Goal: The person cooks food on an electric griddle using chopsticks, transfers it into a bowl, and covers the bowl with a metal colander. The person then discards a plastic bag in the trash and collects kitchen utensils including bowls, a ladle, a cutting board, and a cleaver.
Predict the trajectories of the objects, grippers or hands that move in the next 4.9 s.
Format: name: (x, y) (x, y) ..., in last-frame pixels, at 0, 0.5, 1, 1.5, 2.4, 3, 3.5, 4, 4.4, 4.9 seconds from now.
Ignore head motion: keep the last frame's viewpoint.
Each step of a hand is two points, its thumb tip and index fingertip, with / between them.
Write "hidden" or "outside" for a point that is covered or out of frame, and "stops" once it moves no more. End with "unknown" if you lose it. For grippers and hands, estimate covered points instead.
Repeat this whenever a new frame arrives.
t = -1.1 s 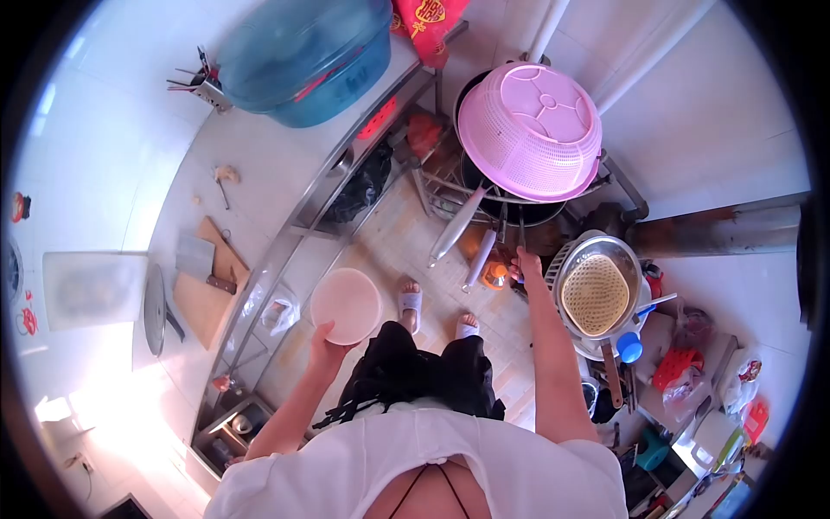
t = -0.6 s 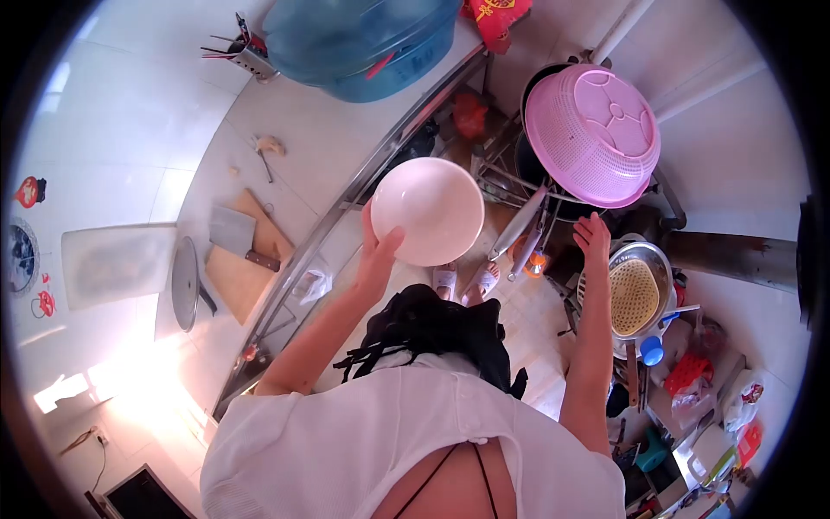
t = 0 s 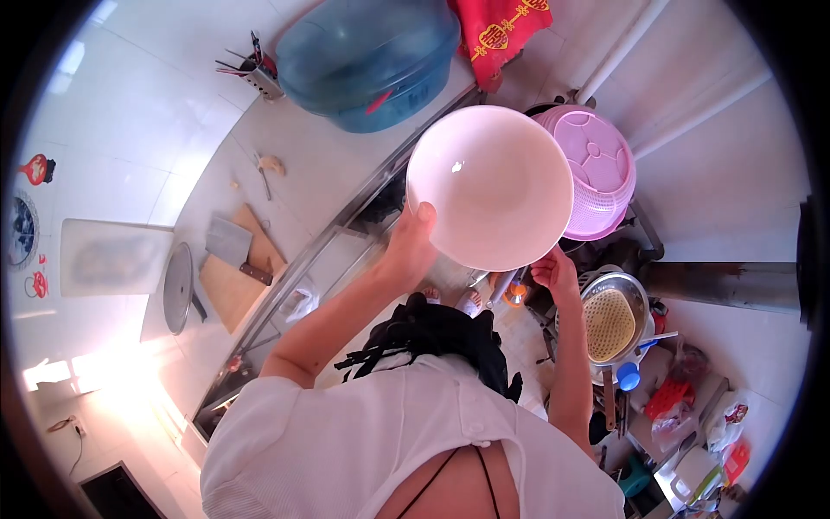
white ceramic bowl: (490, 188) (534, 226) (462, 91) (412, 20) hidden hidden hidden hidden hidden hidden
blue plastic dish box with domed lid: (367, 61) (367, 61) (352, 33) (340, 24) (350, 41) (337, 44) (349, 48) (366, 69) (370, 83) (376, 90)
left hand: (428, 202)/(439, 168) (421, 129)/(420, 94) outside outside (334, 86)/(350, 70) (264, 80)/(261, 73) (280, 80)/(297, 89) (285, 116)/(301, 121) (283, 130)/(301, 134) (267, 122)/(287, 126)
right hand: (555, 243)/(536, 253) (569, 224)/(547, 209) (495, 82)/(483, 86) (435, 4)/(443, 12) (448, 78)/(450, 81) (450, 131)/(448, 137) (418, 73)/(406, 84) (435, 106)/(424, 114) (435, 117)/(424, 125) (453, 138)/(445, 149)

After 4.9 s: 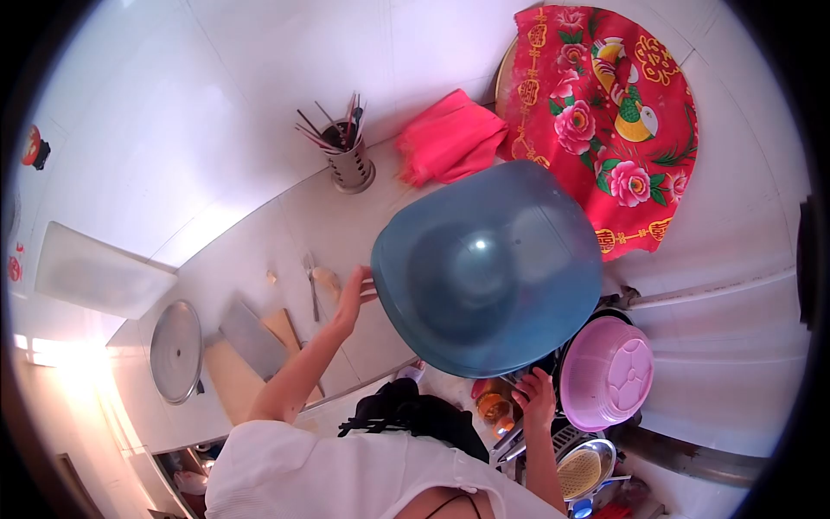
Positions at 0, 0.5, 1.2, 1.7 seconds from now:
left hand: (359, 265)/(377, 271) (347, 344)/(352, 352) (265, 434)/(265, 431) (177, 395)/(178, 390)
right hand: (552, 375)/(534, 370) (544, 394)/(529, 389) (370, 459)/(365, 460) (276, 400)/(271, 380)

